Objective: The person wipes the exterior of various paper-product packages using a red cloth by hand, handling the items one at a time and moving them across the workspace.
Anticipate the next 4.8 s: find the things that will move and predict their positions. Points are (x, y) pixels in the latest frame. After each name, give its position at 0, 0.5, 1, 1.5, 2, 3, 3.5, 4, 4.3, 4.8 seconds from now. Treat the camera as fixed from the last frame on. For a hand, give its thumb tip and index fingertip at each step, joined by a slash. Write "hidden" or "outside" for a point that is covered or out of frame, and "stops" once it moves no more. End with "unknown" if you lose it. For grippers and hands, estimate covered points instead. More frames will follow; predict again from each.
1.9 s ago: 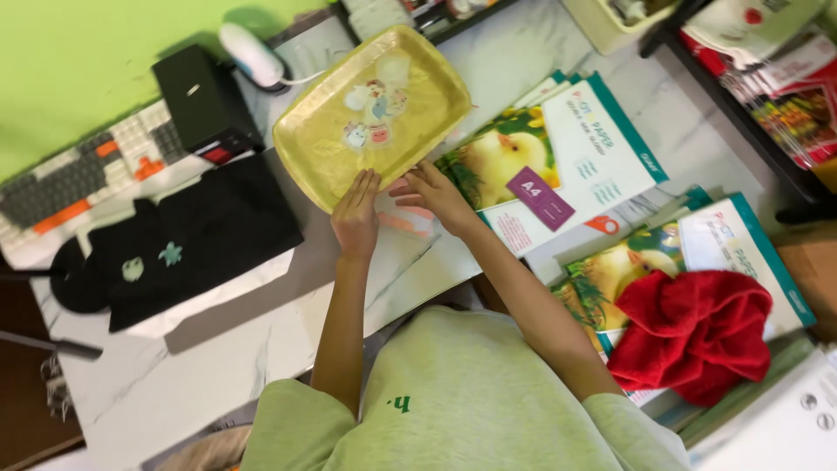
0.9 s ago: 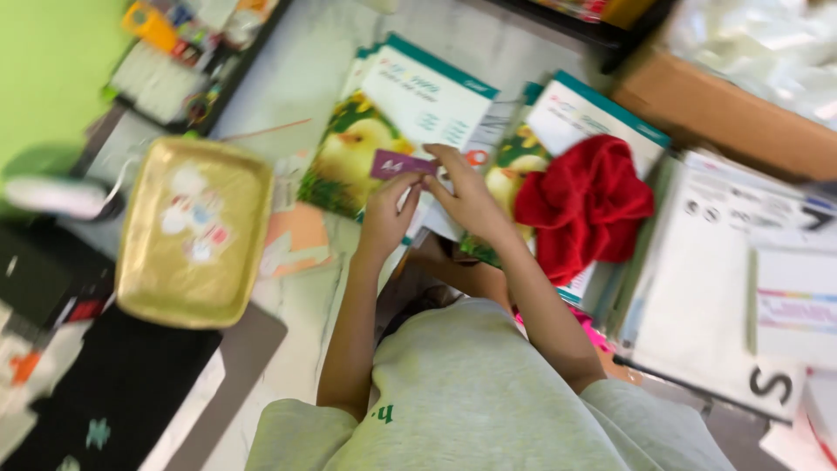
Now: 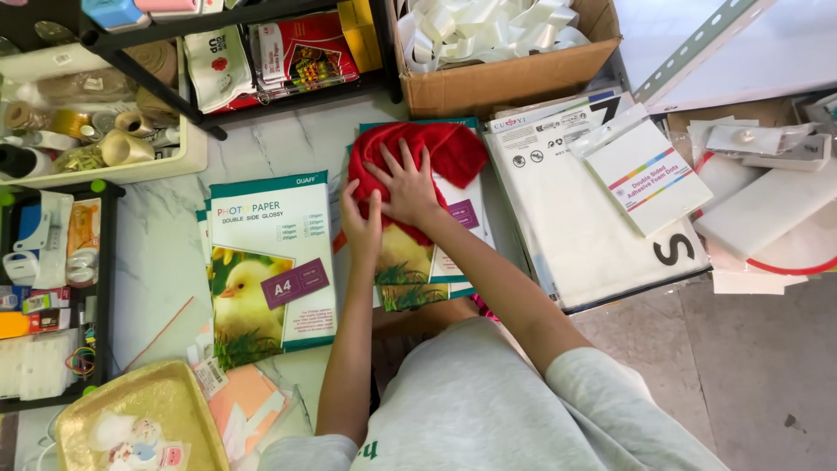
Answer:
red cloth: (416, 164) (404, 143) (396, 190) (403, 209) (411, 210) (440, 153) (410, 161) (432, 143) (438, 156) (444, 177)
A4 photo paper pack: (425, 229) (425, 229) (425, 229) (425, 229) (425, 229) (425, 229) (425, 229) (425, 229) (425, 229) (406, 222)
left hand: (376, 193)/(359, 181) (372, 205)/(352, 192) (328, 220)/(325, 204) (365, 226)/(360, 211) (391, 224)/(386, 211) (411, 231)/(395, 207) (395, 224)/(366, 200) (395, 224)/(368, 205) (394, 223)/(368, 204) (365, 202)/(348, 188)
right hand: (370, 200)/(367, 160) (350, 163)/(359, 124) (362, 247)/(357, 206) (372, 297)/(368, 241) (385, 290)/(387, 238) (415, 178)/(431, 135) (377, 217)/(377, 171) (407, 173)/(422, 133) (416, 184)/(441, 145) (420, 208)/(443, 174)

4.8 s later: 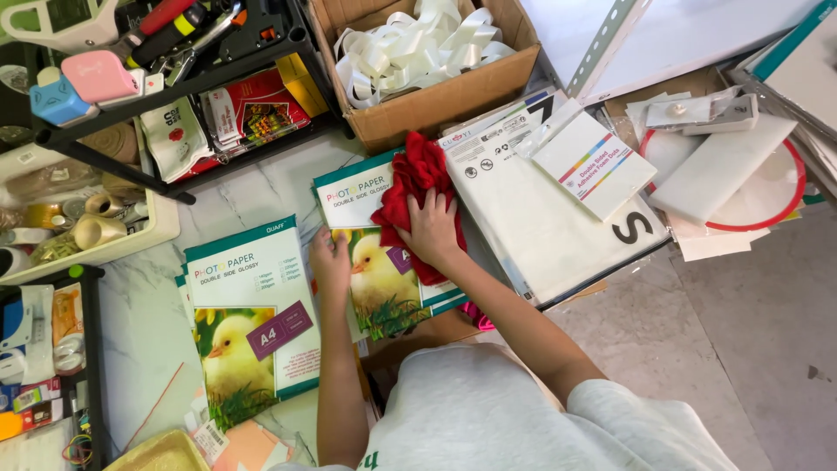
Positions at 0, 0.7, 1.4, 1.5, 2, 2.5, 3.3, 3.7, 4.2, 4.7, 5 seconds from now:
red cloth: (416, 196) (409, 198) (388, 234) (374, 261) (385, 196) (431, 233) (430, 209) (442, 215) stops
A4 photo paper pack: (388, 246) (370, 255) (321, 229) (320, 231) (347, 258) (353, 246) (370, 223) (385, 209) (416, 176) (343, 258) (268, 316)
left hand: (343, 234)/(325, 224) (305, 239)/(305, 238) (252, 206)/(283, 173) (272, 214)/(322, 183) (324, 242)/(311, 205) (309, 237)/(316, 198) (341, 210)/(340, 168) (355, 200)/(361, 156) (394, 236)/(379, 201) (291, 340)/(279, 328) (239, 395)/(221, 399)
right hand: (397, 230)/(413, 193) (389, 222)/(406, 181) (387, 287)/(388, 239) (384, 324)/(363, 270) (375, 209)/(371, 184) (425, 253)/(428, 228) (424, 217)/(428, 199) (433, 295)/(421, 213) (436, 249)/(436, 243) (377, 238)/(367, 233) (293, 280)/(307, 275)

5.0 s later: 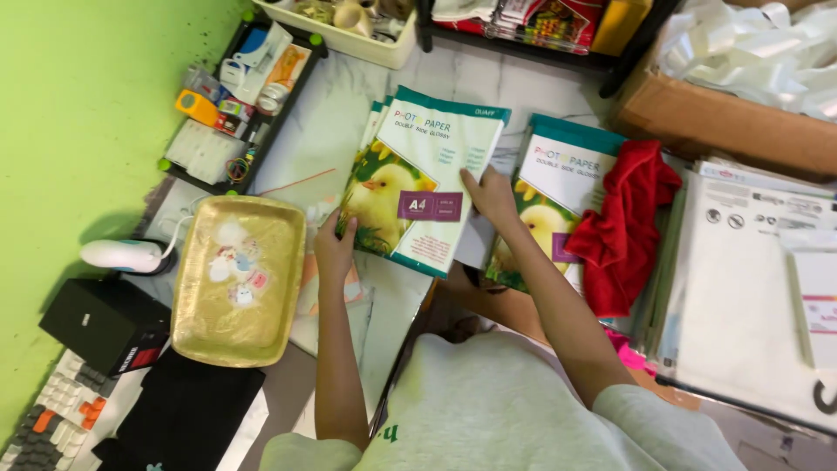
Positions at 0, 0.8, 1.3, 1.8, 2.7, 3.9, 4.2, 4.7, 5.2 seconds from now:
red cloth: (623, 225) (634, 204) (573, 176) (616, 191) (603, 221) (631, 214) (665, 213) (757, 214) (674, 174)
A4 photo paper pack: (556, 203) (556, 203) (556, 203) (556, 203) (556, 203) (557, 209) (574, 196) (609, 150) (610, 210)
left hand: (354, 218)/(338, 209) (531, 187)/(536, 172) (523, 170)/(518, 153) (530, 168)/(525, 149) (539, 166)/(531, 147) (548, 149)/(538, 143) (554, 134)/(550, 130) (559, 81)/(549, 48) (615, 164)/(606, 81)
right hand: (463, 170)/(471, 175) (579, 207)/(595, 179) (528, 162)/(547, 122) (596, 159)/(639, 135) (553, 254)/(586, 224) (620, 194)/(649, 185) (642, 176)/(707, 165) (639, 229)/(680, 194) (612, 147)/(599, 125)

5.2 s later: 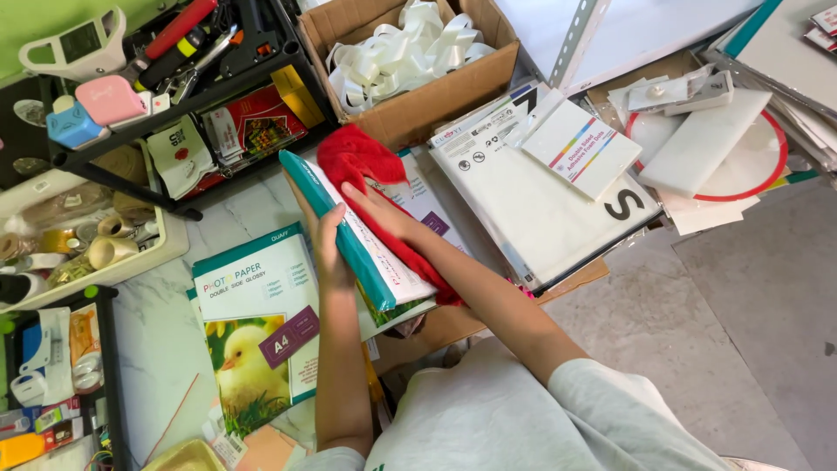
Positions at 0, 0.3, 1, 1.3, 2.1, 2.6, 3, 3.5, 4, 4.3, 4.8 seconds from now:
red cloth: (373, 183) (404, 213) (414, 227) (428, 245) (397, 247) (421, 279) (421, 279) (421, 279) (421, 279) (421, 279) (369, 244)
A4 photo paper pack: (360, 238) (348, 237) (351, 242) (343, 243) (371, 245) (400, 191) (445, 176) (326, 200) (264, 318) (269, 320) (246, 313)
left hand: (337, 207)/(288, 163) (313, 219)/(296, 182) (302, 221)/(307, 193) (302, 223)/(271, 174) (344, 201)/(336, 152) (366, 158)/(344, 121) (400, 167)/(400, 161) (264, 223)/(263, 224) (216, 347)/(206, 349) (233, 348)/(217, 360) (340, 233)/(331, 221)
right hand: (347, 188)/(338, 176) (376, 210)/(382, 191) (385, 213)/(389, 200) (410, 247)/(410, 231) (363, 187)/(342, 186) (442, 249)/(428, 221) (452, 255)/(448, 242) (379, 259)/(368, 234) (303, 293)/(312, 290) (302, 266)/(325, 269) (387, 245)/(372, 240)

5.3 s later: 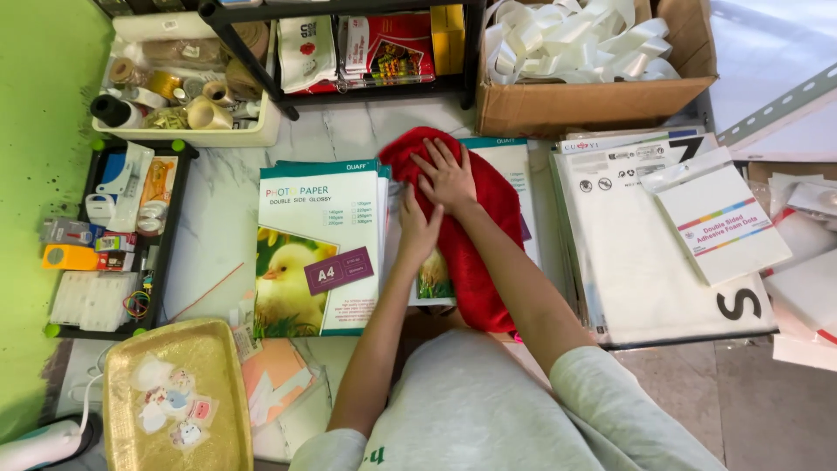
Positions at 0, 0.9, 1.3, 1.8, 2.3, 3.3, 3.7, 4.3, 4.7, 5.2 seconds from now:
red cloth: (464, 216) (456, 219) (491, 222) (475, 236) (489, 271) (506, 234) (497, 244) (476, 266) (459, 239) (486, 238)
A4 photo paper pack: (464, 222) (464, 222) (464, 222) (464, 222) (464, 222) (459, 222) (446, 212) (434, 184) (439, 213) (439, 215)
left hand: (442, 203)/(408, 182) (458, 216)/(422, 186) (457, 221)/(422, 193) (439, 199)/(411, 188) (445, 200)/(415, 180) (433, 183)/(429, 183) (399, 176)/(401, 165) (410, 163)/(408, 148) (420, 187)/(422, 156) (417, 190)/(423, 161)
right hand: (419, 181)/(412, 155) (416, 173)/(412, 143) (467, 180)/(479, 148) (433, 214)/(442, 175) (455, 278)/(464, 246) (488, 165)/(502, 142) (510, 153)/(544, 129) (462, 269)/(441, 232) (428, 151)/(420, 131) (459, 173)/(457, 153)

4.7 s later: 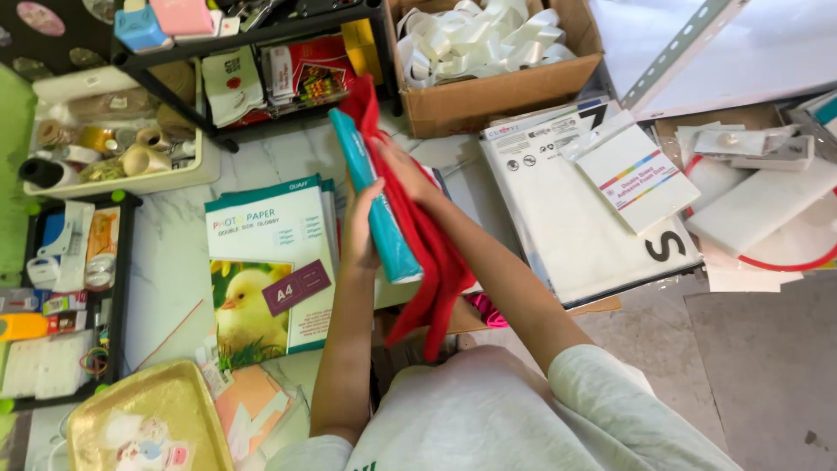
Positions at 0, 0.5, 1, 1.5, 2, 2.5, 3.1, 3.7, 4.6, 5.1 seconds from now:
red cloth: (418, 229) (450, 227) (445, 245) (470, 232) (468, 222) stops
A4 photo paper pack: (271, 271) (271, 271) (271, 271) (271, 271) (271, 271) (271, 271) hidden hidden hidden (417, 147)
A4 photo paper pack: (386, 196) (380, 198) (391, 202) (391, 216) (346, 207) (327, 217) (261, 273) (278, 272) (330, 213) (410, 177)
left hand: (370, 181)/(370, 154) (368, 184)/(371, 158) (366, 197)/(361, 162) (361, 213)/(344, 167) (321, 191)/(289, 150) (281, 236)/(263, 216) (231, 292)/(209, 287) (263, 269)/(239, 283) (313, 235)/(307, 228) (370, 191)/(343, 167)
right hand: (379, 152)/(369, 135) (415, 172)/(409, 153) (413, 231)/(416, 193) (448, 194)/(448, 160) (411, 251)/(396, 221) (393, 178)/(388, 164) (316, 221)/(344, 228) (336, 250)/(356, 244) (418, 199)/(422, 181) (467, 178)/(486, 144)

